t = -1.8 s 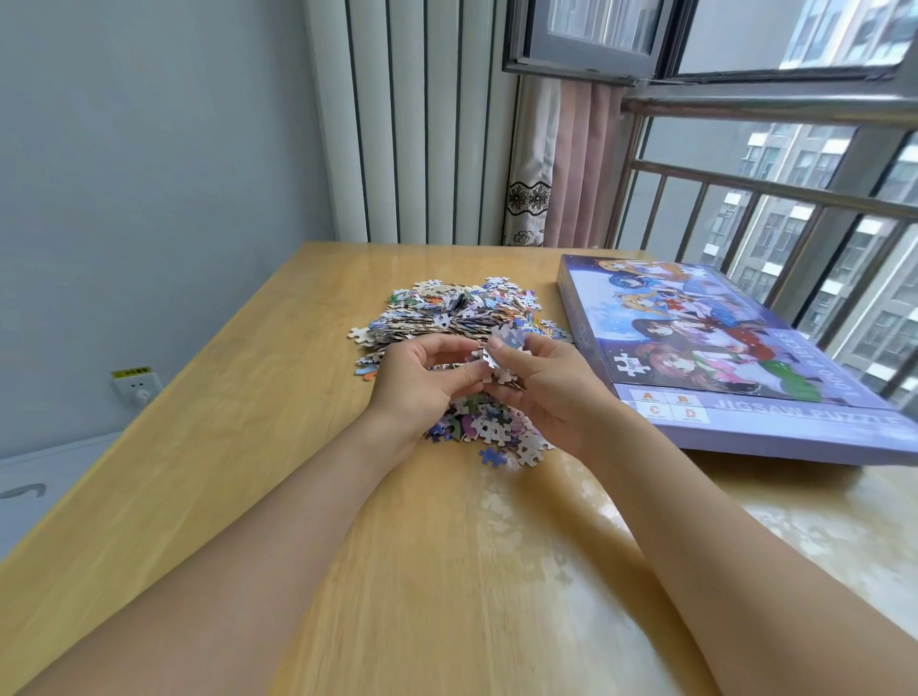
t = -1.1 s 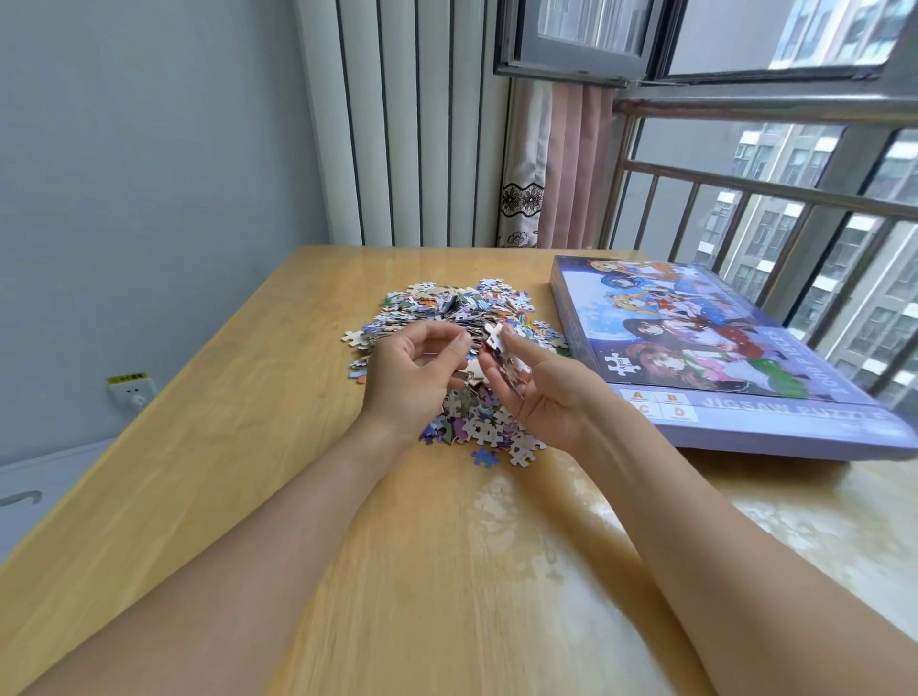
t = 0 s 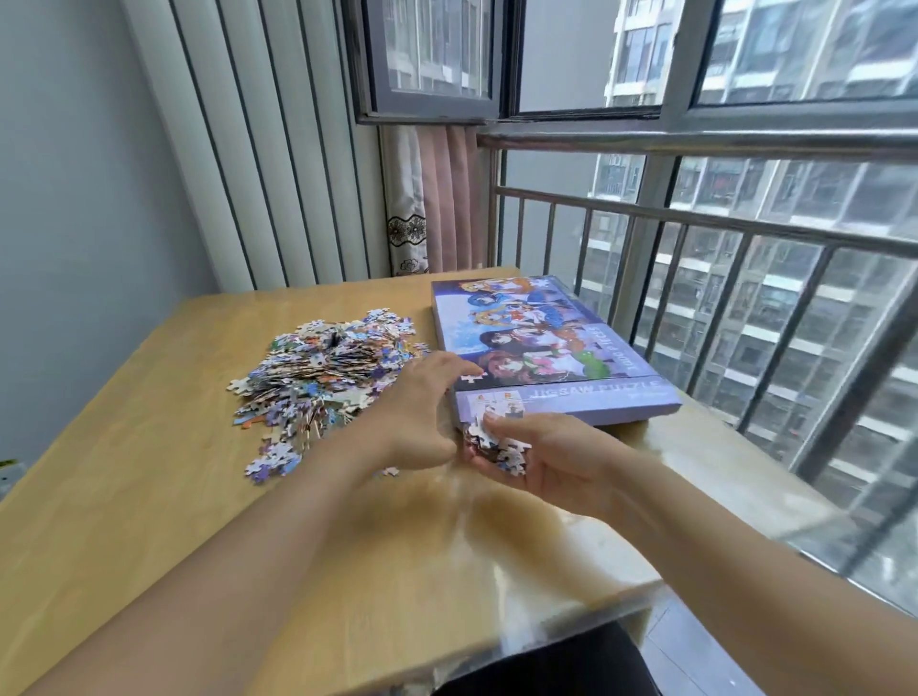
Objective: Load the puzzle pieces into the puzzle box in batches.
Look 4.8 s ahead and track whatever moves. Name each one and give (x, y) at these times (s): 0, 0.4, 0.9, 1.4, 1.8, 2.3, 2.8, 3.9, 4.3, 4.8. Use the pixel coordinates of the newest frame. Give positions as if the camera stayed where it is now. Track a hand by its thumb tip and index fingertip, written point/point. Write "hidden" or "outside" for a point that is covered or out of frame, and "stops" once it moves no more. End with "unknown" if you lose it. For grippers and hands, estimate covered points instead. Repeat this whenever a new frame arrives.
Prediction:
purple jigsaw puzzle box: (534, 344) (541, 343) (577, 309) (585, 286) (586, 284) (582, 331) (554, 346) (561, 356) stops
handful of puzzle pieces: (498, 446) (565, 450) (591, 355) (584, 307) hidden hidden hidden hidden hidden hidden
left hand: (448, 438)/(476, 376) (490, 426)/(503, 386) (508, 296)/(515, 291) (525, 262)/(533, 264) (507, 261)/(516, 262) (523, 343)/(541, 336) (513, 427)/(527, 373) (361, 440)/(330, 382) (366, 430)/(341, 379) (367, 435)/(346, 379)
right hand: (481, 426)/(465, 432) (545, 441)/(538, 440) (572, 340)/(566, 350) (592, 302)/(578, 281) (601, 302)/(597, 289) (556, 395)/(555, 400) (543, 453)/(557, 465) (340, 378)/(402, 345) (363, 358)/(390, 346) (368, 370)/(381, 359)

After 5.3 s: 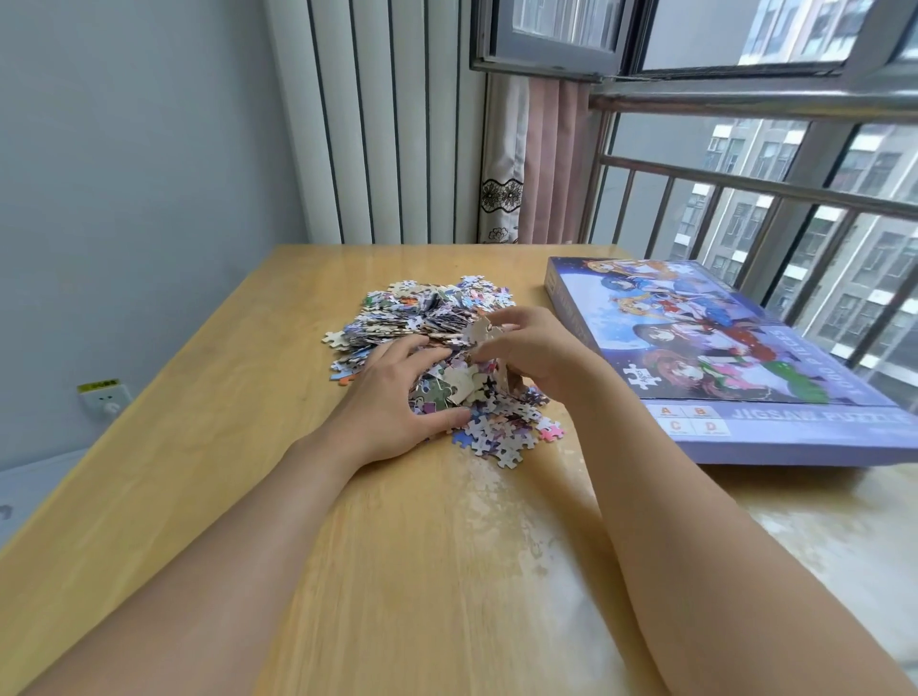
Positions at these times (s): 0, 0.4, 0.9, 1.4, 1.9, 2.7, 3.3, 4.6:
handful of puzzle pieces: (459, 373) (463, 371) (463, 343) (460, 343) (467, 354) (522, 375) (530, 386) (548, 391)
left hand: (473, 410)/(452, 346) (475, 406)/(440, 344) (464, 368)/(435, 332) (463, 362)/(446, 325) (486, 380)/(446, 332) (467, 380)/(465, 364) (531, 418)/(513, 381) (528, 392)/(518, 411)
right hand: (466, 359)/(482, 326) (484, 360)/(486, 335) (475, 334)/(479, 297) (456, 348)/(458, 332) (471, 318)/(462, 329) (514, 365)/(521, 341) (535, 373)/(527, 364) (539, 387)/(547, 369)

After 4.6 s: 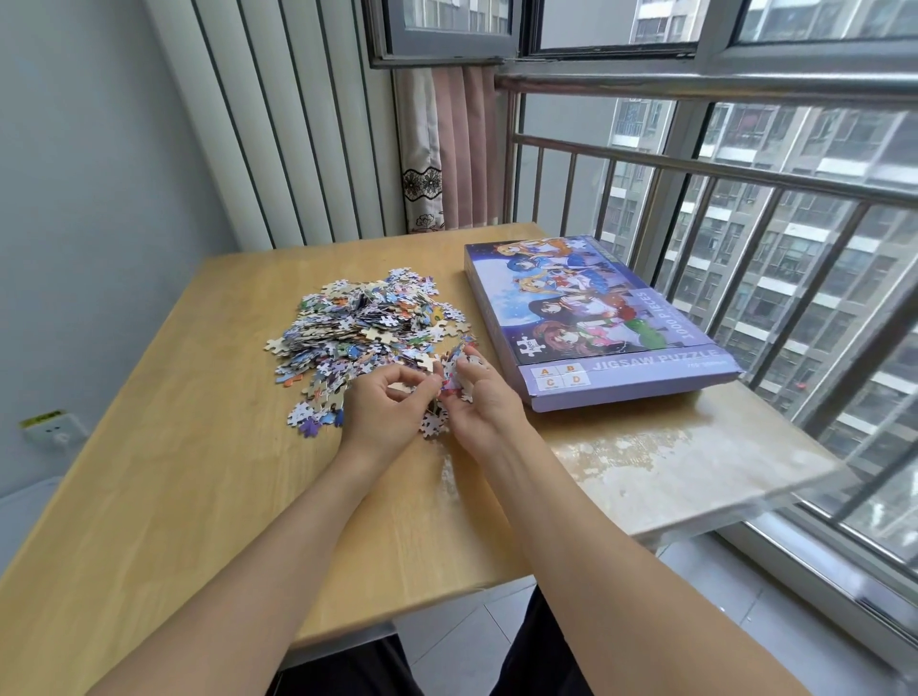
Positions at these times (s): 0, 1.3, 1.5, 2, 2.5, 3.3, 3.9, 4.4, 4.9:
purple jigsaw puzzle box: (577, 316) (591, 310) (583, 301) (616, 265) (618, 268) (605, 292) (613, 280) (598, 307) (587, 331)
handful of puzzle pieces: (456, 369) (622, 438) (633, 373) hidden hidden hidden hidden hidden hidden
left hand: (436, 373)/(430, 389) (566, 350)/(575, 352) (554, 321)/(561, 321) (545, 232)/(560, 234) (541, 244)/(552, 251) (539, 278)/(545, 284) (545, 251)/(556, 256) (544, 332)/(554, 335) (361, 340)/(359, 322)
right hand: (448, 367)/(453, 351) (619, 421)/(612, 403) (632, 356)/(627, 344) (743, 215)/(661, 225) (640, 273)/(623, 276) (566, 413)/(571, 407) (665, 314)/(660, 290) (522, 413)/(518, 415) (408, 421)/(431, 355)

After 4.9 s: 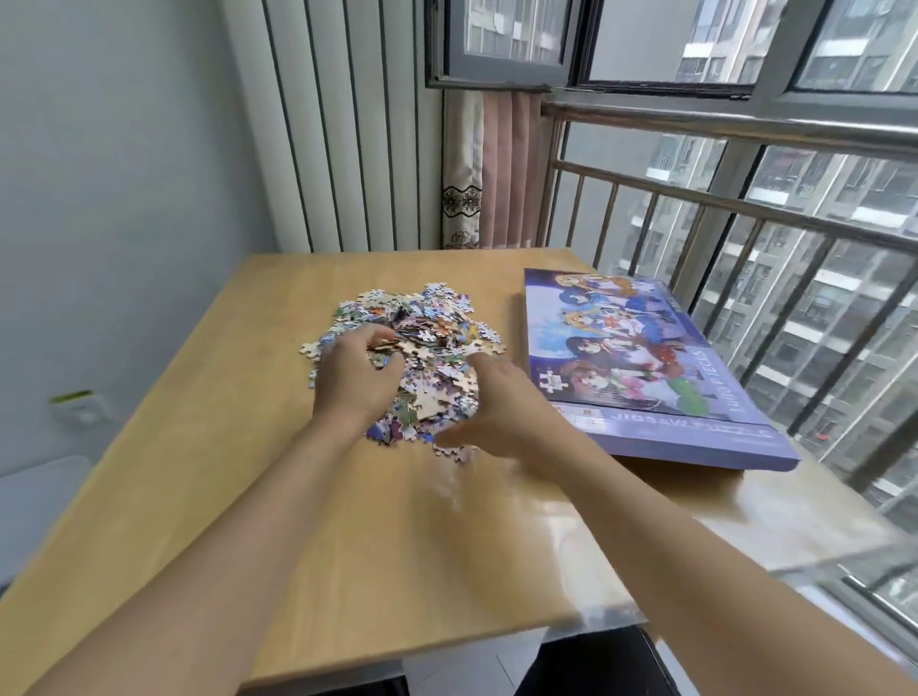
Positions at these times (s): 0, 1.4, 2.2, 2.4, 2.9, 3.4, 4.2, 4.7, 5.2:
purple jigsaw puzzle box: (634, 359) (634, 359) (634, 359) (634, 359) (634, 359) (634, 359) (620, 357) (651, 328) (677, 318)
handful of puzzle pieces: hidden (402, 382) (408, 368) (410, 367) (417, 374) (447, 375) (628, 470) (665, 399) (648, 347)
left hand: (395, 353)/(393, 335) (381, 371)/(368, 359) (400, 382)/(386, 352) (401, 384)/(384, 351) (410, 384)/(396, 368) (387, 363)/(386, 361) (536, 434)/(563, 408) (590, 329)/(593, 334) (602, 303)/(606, 312)
right hand: (438, 440)/(464, 374) (414, 367)/(430, 350) (403, 382)/(413, 360) (402, 375)/(416, 366) (404, 381)/(399, 384) (438, 354)/(433, 356) (618, 443)/(605, 444) (666, 377)/(651, 377) (723, 314)/(683, 307)

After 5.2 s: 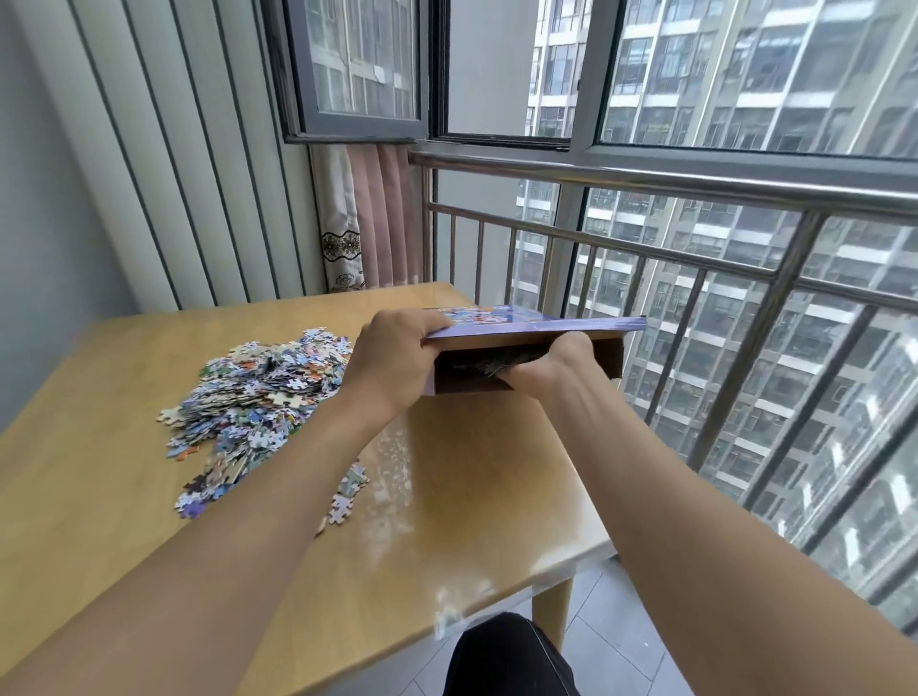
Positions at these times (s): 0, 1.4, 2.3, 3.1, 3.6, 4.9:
purple jigsaw puzzle box: (516, 337) (506, 336) (493, 361) (488, 377) stops
handful of puzzle pieces: hidden hidden hidden (292, 476) (271, 477) (304, 425)
left hand: (438, 335)/(447, 341) (413, 327)/(436, 326) (419, 401)/(443, 394) (257, 459)/(210, 448) (280, 537)/(255, 452) (307, 424)/(294, 413)
right hand: (545, 331)/(518, 328) (461, 376)/(453, 373) (461, 438)/(454, 413) (275, 552)/(317, 449) (288, 491)/(306, 451) (296, 445)/(310, 426)

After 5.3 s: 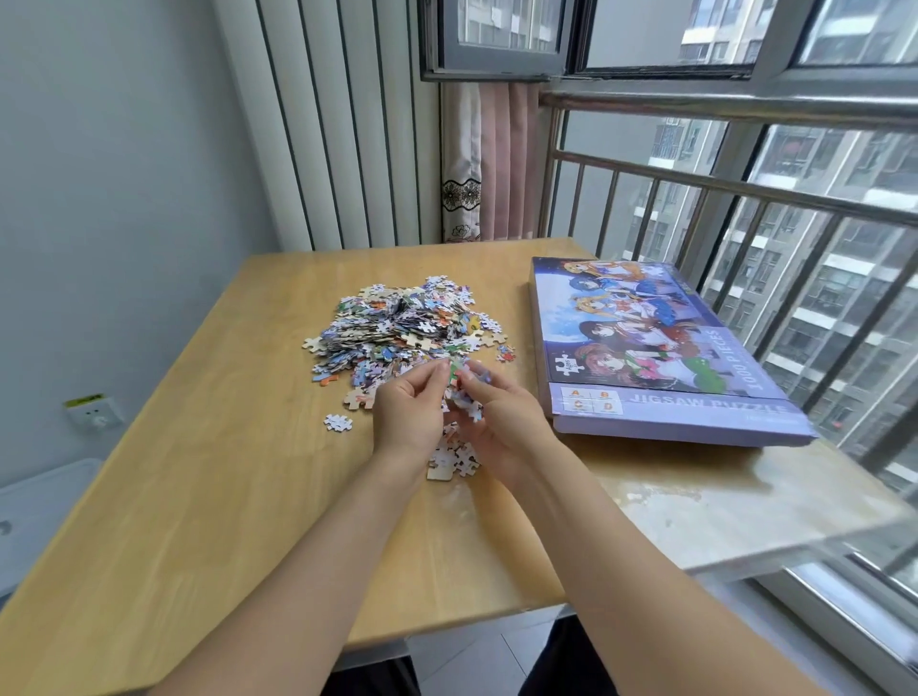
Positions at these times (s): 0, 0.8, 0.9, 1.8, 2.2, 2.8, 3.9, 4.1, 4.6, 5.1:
purple jigsaw puzzle box: (643, 344) (643, 344) (644, 341) (701, 297) (704, 292) (667, 326) (639, 354) stops
handful of puzzle pieces: (460, 389) (597, 404) (623, 414) (688, 326) hidden hidden hidden hidden hidden hidden
handful of puzzle pieces: hidden hidden hidden hidden hidden hidden (419, 415) (416, 418) (415, 414) (401, 407)
left hand: (442, 366)/(452, 358) (536, 431)/(555, 375) (536, 424)/(561, 382) (606, 271)/(616, 272) (607, 266)/(610, 263) (574, 351)/(589, 350) (383, 485)/(398, 402) (388, 472)/(389, 397) (403, 448)/(393, 398) (393, 430)/(384, 396)
right hand: (456, 376)/(452, 365) (581, 385)/(571, 381) (605, 394)/(594, 387) (714, 299)/(682, 285) (793, 257)/(690, 250) (597, 401)/(597, 407) (415, 473)/(429, 368) (420, 458)/(428, 391) (417, 424)/(437, 399) (398, 424)/(415, 397)

